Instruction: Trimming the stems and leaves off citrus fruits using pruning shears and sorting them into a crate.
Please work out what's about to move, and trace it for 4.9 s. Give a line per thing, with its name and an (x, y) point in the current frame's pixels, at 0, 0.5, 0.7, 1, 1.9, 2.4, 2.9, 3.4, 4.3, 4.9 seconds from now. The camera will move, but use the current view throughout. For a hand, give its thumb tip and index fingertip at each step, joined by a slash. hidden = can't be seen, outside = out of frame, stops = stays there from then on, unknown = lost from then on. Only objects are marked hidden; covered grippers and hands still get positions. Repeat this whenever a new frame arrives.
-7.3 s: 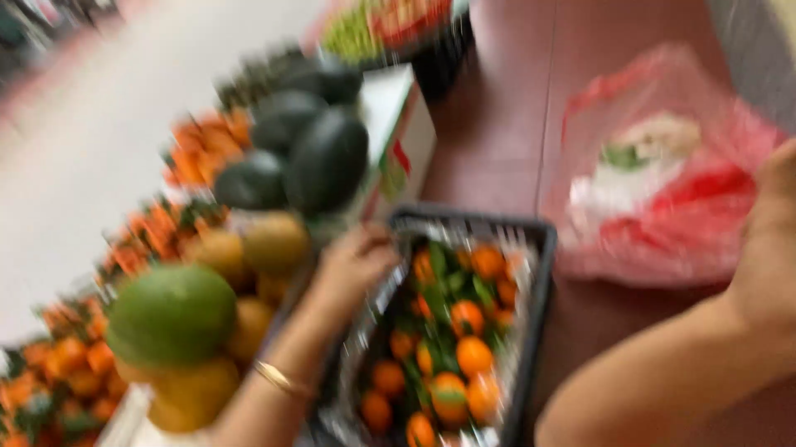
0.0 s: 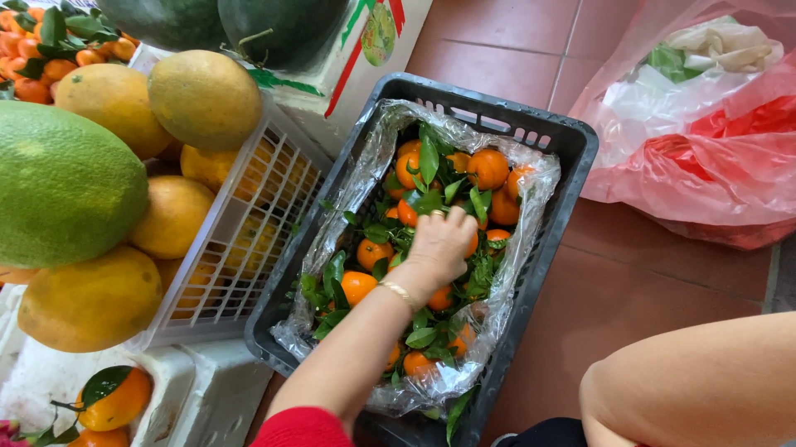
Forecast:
metal pruning shears: hidden hidden hidden (687, 185) (509, 276) (510, 282) (571, 252) (559, 269) (585, 270) (576, 278)
mandarin with broad leaves: (458, 238) (387, 227) (377, 233) (380, 237) (380, 250) (375, 258) (368, 248) (410, 341) (413, 329) (413, 329)
mandarin with leafy stem: hidden hidden hidden hidden hidden hidden (398, 229) (398, 229) (414, 203) (369, 168)
left hand: (455, 252)/(466, 226) (358, 226)/(390, 213) (347, 218)/(381, 220) (347, 221)/(407, 222) (340, 235)/(380, 233) (346, 248)/(360, 236) (347, 226)/(386, 232) (425, 345)/(425, 309) (431, 215)/(411, 185) (366, 141)/(368, 144)

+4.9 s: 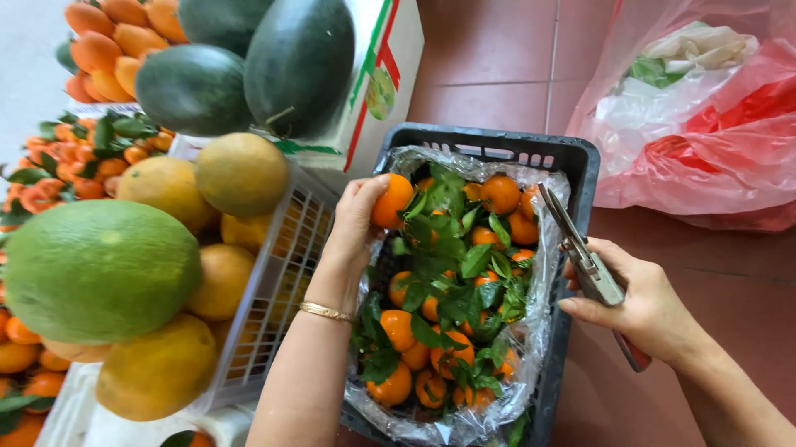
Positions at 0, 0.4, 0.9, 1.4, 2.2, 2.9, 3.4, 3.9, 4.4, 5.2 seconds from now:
metal pruning shears: (592, 273) (556, 294) (533, 288) (582, 258) (579, 244) (599, 222) (628, 227) (650, 233) (635, 247) (659, 265)
mandarin with leafy stem: (391, 201) (395, 211) (417, 224) (398, 227) (409, 221) (416, 213) (414, 234) (416, 272) (448, 350) (464, 344)
mandarin with long leaves: hidden hidden hidden hidden hidden (475, 260) (475, 260) (475, 260) (475, 260) (476, 234)
left hand: (383, 182)/(384, 184) (378, 180)/(394, 194) (418, 193)/(412, 210) (393, 191)/(411, 199) (396, 188)/(411, 199) (397, 184)/(428, 200) (388, 206)/(430, 216) (419, 242)/(433, 248) (452, 389)/(438, 367) (482, 239)/(482, 211)
right hand: (563, 307)/(564, 258) (548, 334)/(540, 278) (546, 324)/(532, 272) (587, 302)/(576, 245) (582, 291)/(573, 236) (606, 255)/(606, 211) (605, 267)/(609, 219) (619, 268)/(630, 222) (605, 281)/(615, 240) (626, 300)/(634, 249)

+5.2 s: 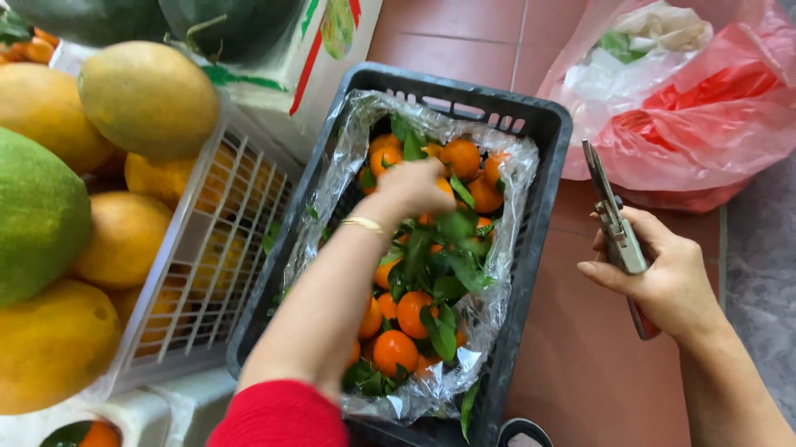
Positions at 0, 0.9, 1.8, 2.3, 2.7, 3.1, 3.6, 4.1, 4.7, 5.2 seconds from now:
metal pruning shears: (618, 236) (556, 294) (508, 296) (505, 299) (504, 303) (502, 296) (534, 269) (544, 269) (555, 268) (568, 261)
mandarin with long leaves: (435, 196) (414, 184) (425, 201) (424, 207) (429, 213) (411, 193) (398, 176) (350, 165) (361, 161) (335, 178)
left hand: (443, 202)/(442, 172) (387, 150)/(414, 159) (410, 190)/(404, 186) (412, 198)/(402, 195) (416, 205)/(405, 214) (395, 193)/(393, 169) (382, 178)/(394, 162) (321, 166)/(338, 139) (325, 167)/(344, 137) (300, 176)/(330, 164)
right hand: (583, 270)/(596, 219) (530, 342)/(526, 283) (496, 344)/(495, 312) (490, 345)/(491, 315) (487, 345)/(487, 314) (487, 338)/(488, 310) (515, 324)/(489, 248) (476, 275)/(466, 227) (535, 318)/(511, 271) (548, 317)/(530, 248)

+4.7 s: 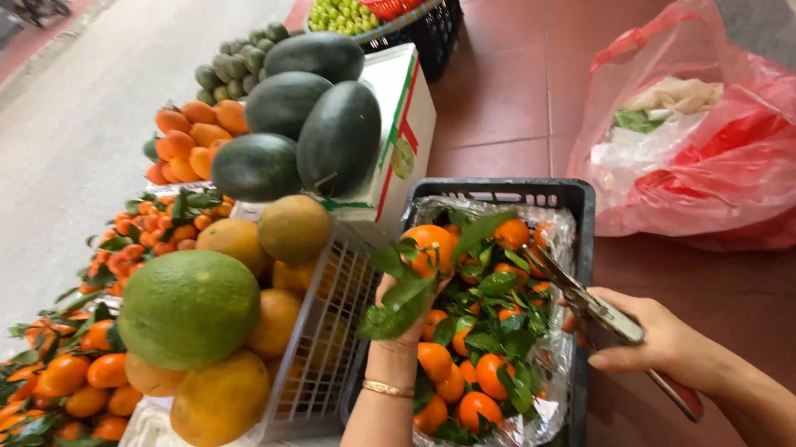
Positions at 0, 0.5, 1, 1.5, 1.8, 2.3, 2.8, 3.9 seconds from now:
metal pruning shears: (603, 317) (618, 311) (614, 318) (615, 323) (606, 321) (613, 319) (627, 326) (624, 329)
mandarin with long leaves: (428, 251) (411, 267) (459, 332) (467, 330) (441, 271) (437, 297) (435, 295) hidden
left hand: (402, 258)/(414, 235) (385, 268)/(407, 257) (450, 313)/(458, 311) (463, 303)/(464, 306) (424, 270)/(432, 266) (426, 290)/(429, 290) (475, 309)/(481, 316) (433, 299)/(447, 305)
right hand: (592, 363)/(567, 325) (611, 364)/(582, 304) (604, 369)/(579, 311) (605, 370)/(580, 314) (598, 367)/(575, 313) (601, 366)/(577, 311) (613, 373)/(588, 314) (606, 376)/(593, 310)

